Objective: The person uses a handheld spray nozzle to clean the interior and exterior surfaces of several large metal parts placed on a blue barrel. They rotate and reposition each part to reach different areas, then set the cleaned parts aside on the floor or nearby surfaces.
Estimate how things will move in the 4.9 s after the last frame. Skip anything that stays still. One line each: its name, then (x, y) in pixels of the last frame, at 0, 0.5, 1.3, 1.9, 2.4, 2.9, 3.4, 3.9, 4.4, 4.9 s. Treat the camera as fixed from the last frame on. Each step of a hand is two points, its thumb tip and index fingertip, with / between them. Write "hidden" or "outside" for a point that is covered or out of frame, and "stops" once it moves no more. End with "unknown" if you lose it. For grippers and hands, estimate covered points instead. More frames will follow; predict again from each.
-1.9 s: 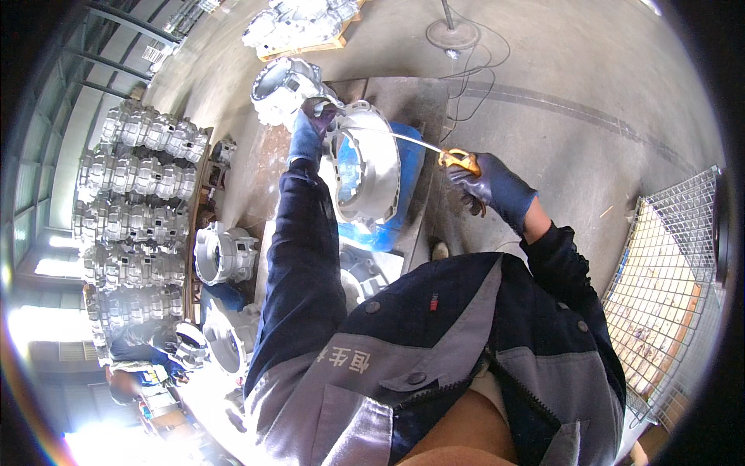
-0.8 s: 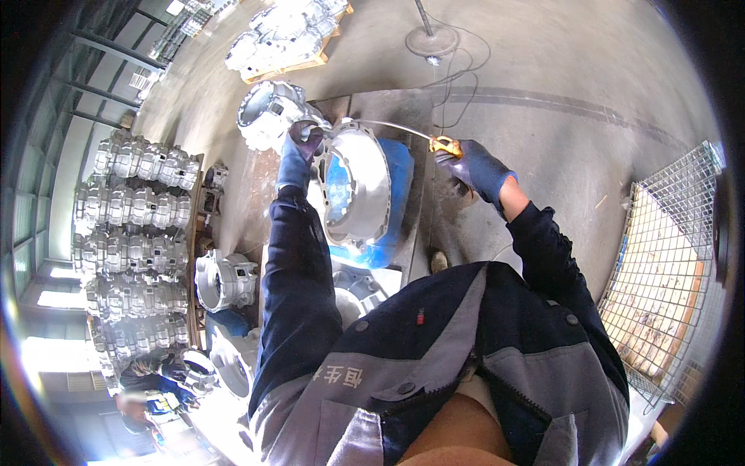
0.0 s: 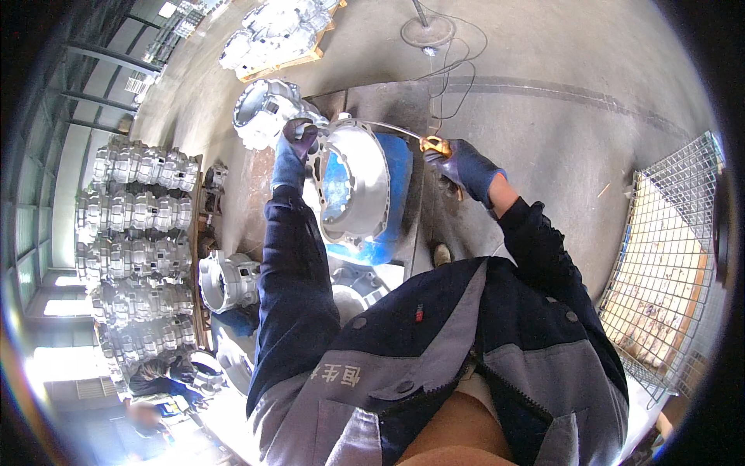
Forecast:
orange spray gun with long nozzle: (433, 144) (445, 140) (449, 157) (452, 161) (448, 164) (465, 160) (444, 162) (423, 183) (442, 157) (443, 159)
right hand: (426, 152)/(434, 161) (437, 152)/(440, 155) (441, 166)/(443, 172) (443, 169)/(444, 172) (441, 172)/(441, 175) (457, 170)/(455, 173) (438, 174)/(437, 177) (421, 188)/(435, 183) (439, 171)/(440, 173) (437, 170)/(435, 170)

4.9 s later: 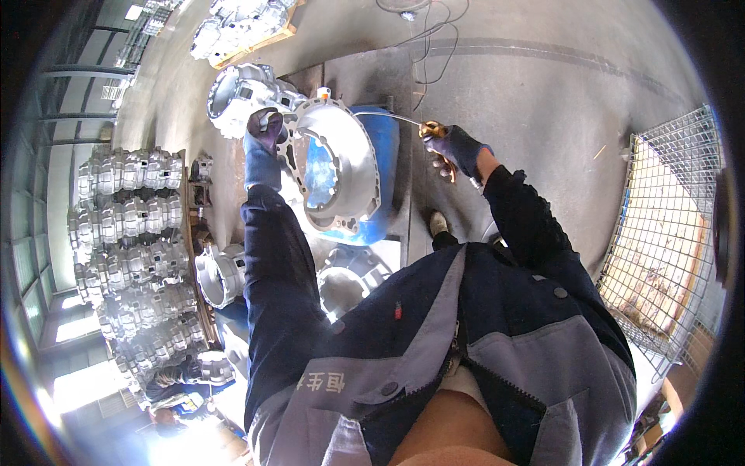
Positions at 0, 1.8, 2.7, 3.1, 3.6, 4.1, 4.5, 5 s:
orange spray gun with long nozzle: (431, 129) (452, 188) (430, 135) (435, 135) (428, 129) (441, 135) (441, 134) (448, 137)
left hand: (280, 117)/(278, 112) (275, 116)/(269, 111) (284, 116)/(280, 112) (287, 114)/(283, 109) (291, 113)/(285, 108) (296, 111)/(291, 102) stops
right hand: (425, 142)/(422, 142) (445, 199)/(446, 197) (422, 144)/(424, 148) (431, 144)/(431, 146) (422, 140)/(422, 143) (436, 146)/(436, 149) (436, 147)/(436, 148) (444, 149)/(442, 151)

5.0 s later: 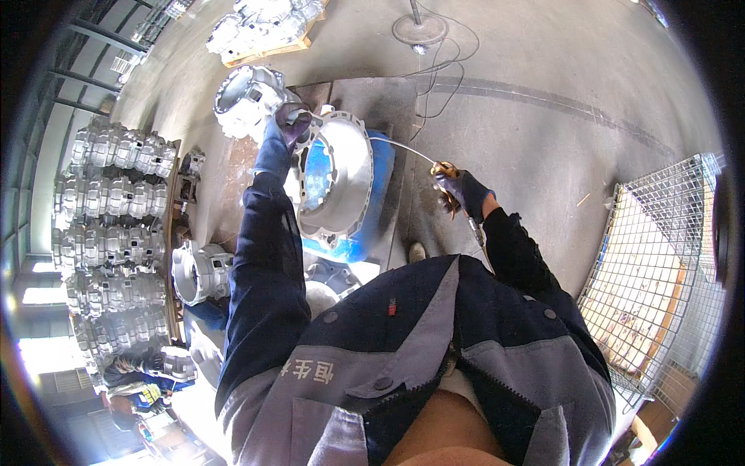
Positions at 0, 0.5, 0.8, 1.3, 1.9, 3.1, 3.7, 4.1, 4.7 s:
orange spray gun with long nozzle: (442, 169) (440, 152) (442, 156) (423, 179) (374, 172) (489, 147) (497, 123) (502, 124) (523, 148)
wide-flanged aluminum housing: (333, 176) (332, 177) (331, 179) (315, 180) (310, 212) (315, 197) (248, 173) (201, 96) (212, 77)
left hand: (308, 118)/(304, 109) (309, 118)/(302, 110) (312, 117)/(308, 110) (281, 123)/(280, 121) (260, 258)/(265, 246) (371, 193)/(362, 196) (234, 192)/(230, 188) (217, 92)/(209, 94) (245, 90)/(229, 80)
right hand: (437, 180)/(435, 182) (434, 165)/(431, 166) (434, 172)/(431, 171) (424, 197)/(419, 194) (377, 187)/(386, 182) (487, 159)/(486, 158) (489, 128)/(487, 127) (493, 129)/(493, 128) (515, 172)/(509, 164)

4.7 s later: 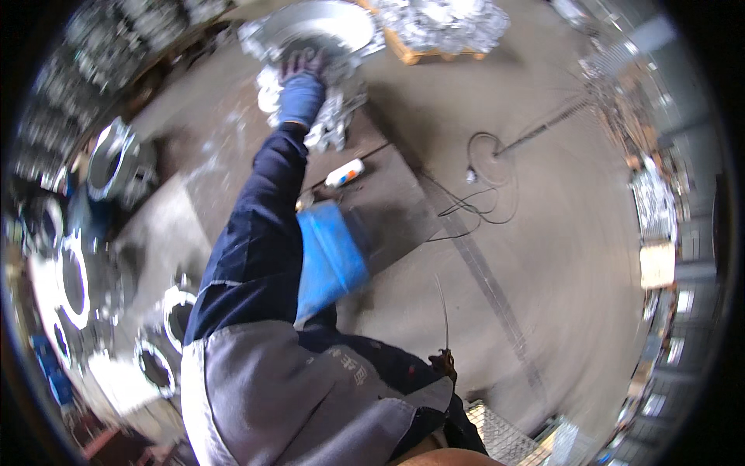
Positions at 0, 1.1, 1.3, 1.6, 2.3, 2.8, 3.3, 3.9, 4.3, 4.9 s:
orange spray gun with long nozzle: (447, 359) (411, 379) (401, 387) (390, 388) (387, 405) (318, 328) (306, 375) (350, 334) (353, 399) (375, 390)
wide-flanged aluminum housing: (314, 35) (304, 58) stops
aluminum housing with bolt lugs: (186, 315) (207, 315) (210, 314) (202, 313) (256, 261) (275, 275) (273, 283) (273, 283) (278, 280) (286, 271)
left hand: (322, 84)/(324, 55) (185, 287)/(198, 292) (189, 280)/(197, 285) (185, 294)/(176, 288) (277, 296)/(269, 283) (296, 323)/(300, 302) (231, 335)/(226, 324) (242, 323)/(235, 308) (269, 307)/(271, 275) (295, 293)/(284, 282)
right hand: (424, 366)/(427, 357) (400, 383)/(403, 371) (390, 389)/(395, 378) (380, 393)/(388, 380) (373, 411)/(385, 391) (309, 340)/(327, 327) (300, 386)/(316, 370) (340, 344)/(359, 336) (347, 410)/(355, 398) (363, 395)/(364, 388)

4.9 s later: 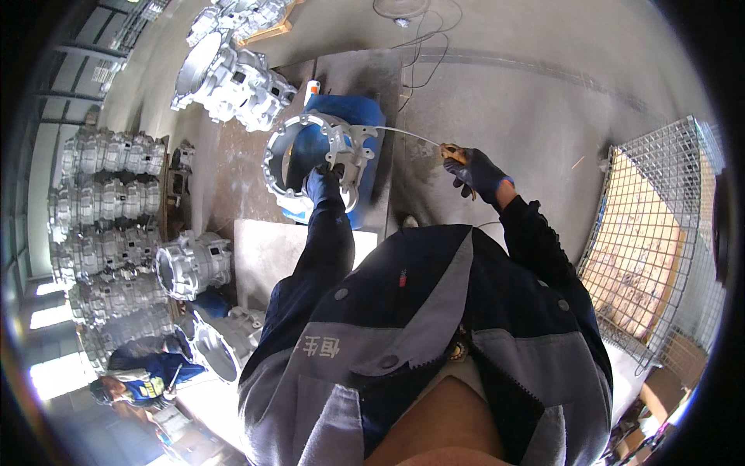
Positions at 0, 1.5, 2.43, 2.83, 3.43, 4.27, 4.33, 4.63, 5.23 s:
orange spray gun with long nozzle: (452, 153) (428, 152) (441, 168) (410, 160) (443, 187) (458, 172) (458, 172) (448, 190) (456, 192)
left hand: (342, 168)/(332, 172) (337, 169)/(326, 170) (338, 167)/(328, 169) (339, 168)/(327, 168) (331, 154)/(332, 151) (332, 166)/(320, 175) (334, 161)/(321, 170) (338, 153)/(331, 151) (344, 164)/(331, 167)
right hand: (445, 164)/(447, 164) (424, 165)/(421, 166) (437, 182)/(433, 181) (408, 178)/(422, 164) (449, 200)/(441, 195) (449, 196)/(443, 195) (451, 196)/(447, 194) (455, 205)/(449, 196) (455, 211)/(451, 205)

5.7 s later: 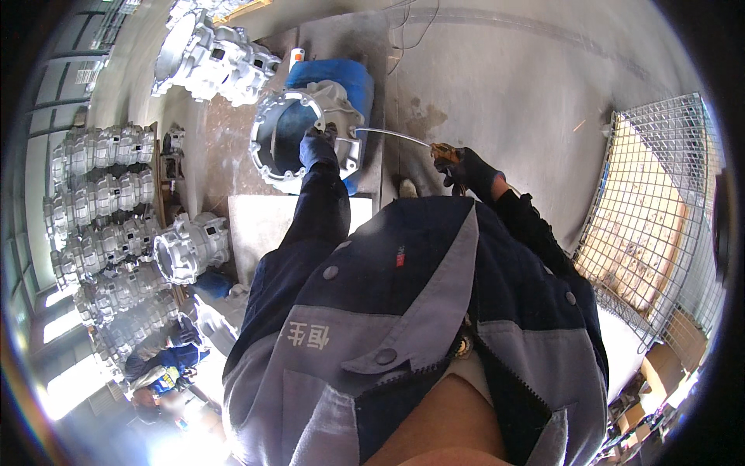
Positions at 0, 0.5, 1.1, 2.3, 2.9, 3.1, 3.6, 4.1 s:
orange spray gun with long nozzle: (442, 151) (429, 154) (308, 130) (477, 134) hidden hidden hidden hidden
aluminum housing with bolt lugs: (305, 135) (301, 143) (291, 149) (312, 131) (295, 131) (294, 122) (289, 124) (278, 127)
left hand: (333, 126)/(320, 131) (277, 173)/(273, 171) (327, 231)/(326, 235) (368, 100)/(363, 90) (394, 114)/(390, 103) (395, 115)/(392, 104) (390, 112)/(387, 101) (355, 92)/(351, 81)
right hand: (438, 166)/(434, 163) (430, 168)/(432, 149) (317, 138)/(319, 121) (467, 154)/(468, 140) unknown

